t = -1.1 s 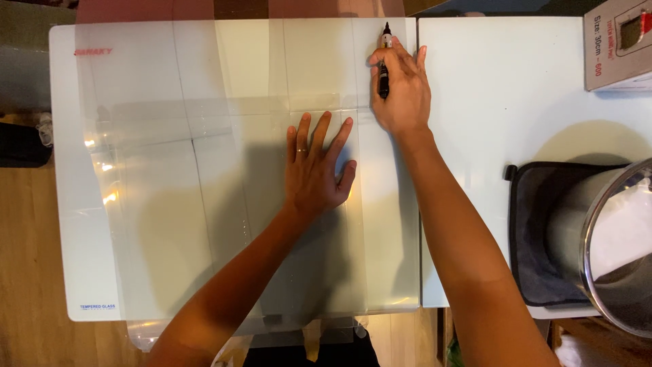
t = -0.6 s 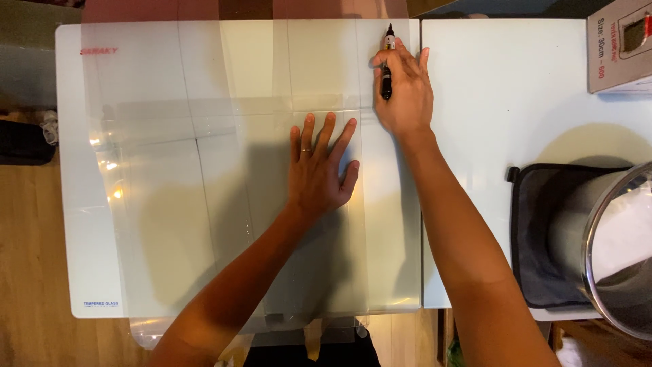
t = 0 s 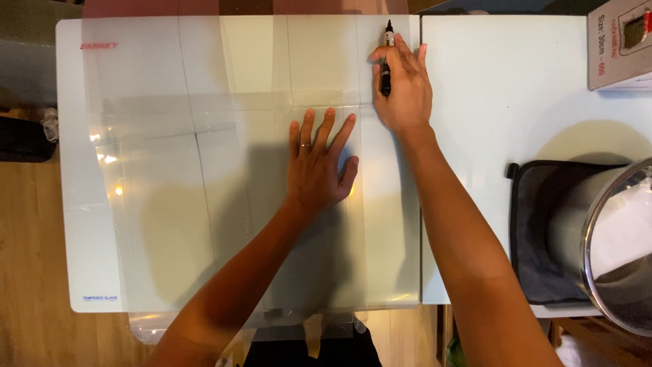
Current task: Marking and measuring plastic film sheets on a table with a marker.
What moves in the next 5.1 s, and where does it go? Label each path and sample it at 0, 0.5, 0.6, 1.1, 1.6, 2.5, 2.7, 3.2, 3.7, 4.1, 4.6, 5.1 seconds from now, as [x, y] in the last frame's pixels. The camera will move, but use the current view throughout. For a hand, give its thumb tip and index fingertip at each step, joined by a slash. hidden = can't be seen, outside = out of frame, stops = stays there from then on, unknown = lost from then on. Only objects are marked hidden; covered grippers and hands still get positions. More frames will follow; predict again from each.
black marker pen: [387, 59] [407, 121] [403, 128] [394, 124] [395, 132] [395, 324] [392, 340] [403, 328] [398, 331] [398, 339] [426, 331] [401, 254]
left hand: [353, 159]/[350, 119] [360, 159]/[358, 113] [362, 157]/[361, 112] [364, 153]/[363, 109] [365, 154]/[364, 111] [361, 144]/[360, 101] stops
right hand: [380, 65]/[376, 61] [404, 115]/[398, 103] [399, 123]/[396, 114] [390, 118]/[389, 110] [390, 127]/[388, 122] [386, 315]/[387, 308] [384, 332]/[386, 326] [397, 320]/[397, 310] [392, 324]/[393, 318] [391, 330]/[391, 326] [420, 327]/[420, 316] [399, 250]/[398, 242]

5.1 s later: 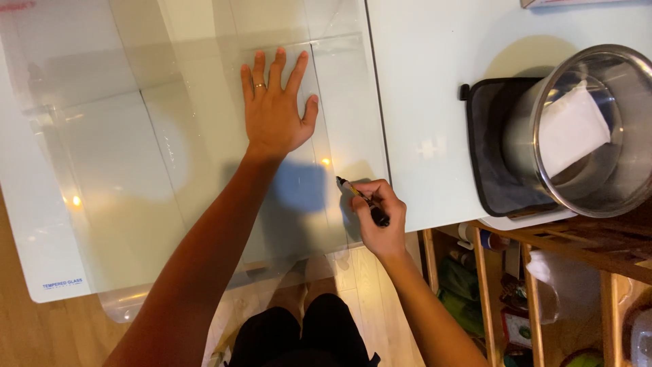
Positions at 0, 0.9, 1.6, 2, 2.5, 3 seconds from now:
black marker pen: [363, 201] [370, 210] [404, 121] [417, 110] [353, 250] [460, 338]
black marker cap: [464, 92] [464, 92] [464, 92] [404, 132] [318, 189] [366, 194]
left hand: [311, 98]/[303, 52] [232, 140]/[198, 101] [141, 291]/[102, 283] [246, 243]/[231, 209] [297, 204]/[303, 222] [365, 244]/[364, 263]
right hand: [360, 197]/[358, 190] [358, 212]/[355, 206] [396, 144]/[390, 126] [405, 128]/[403, 115] [320, 268]/[331, 253] [480, 342]/[427, 321]

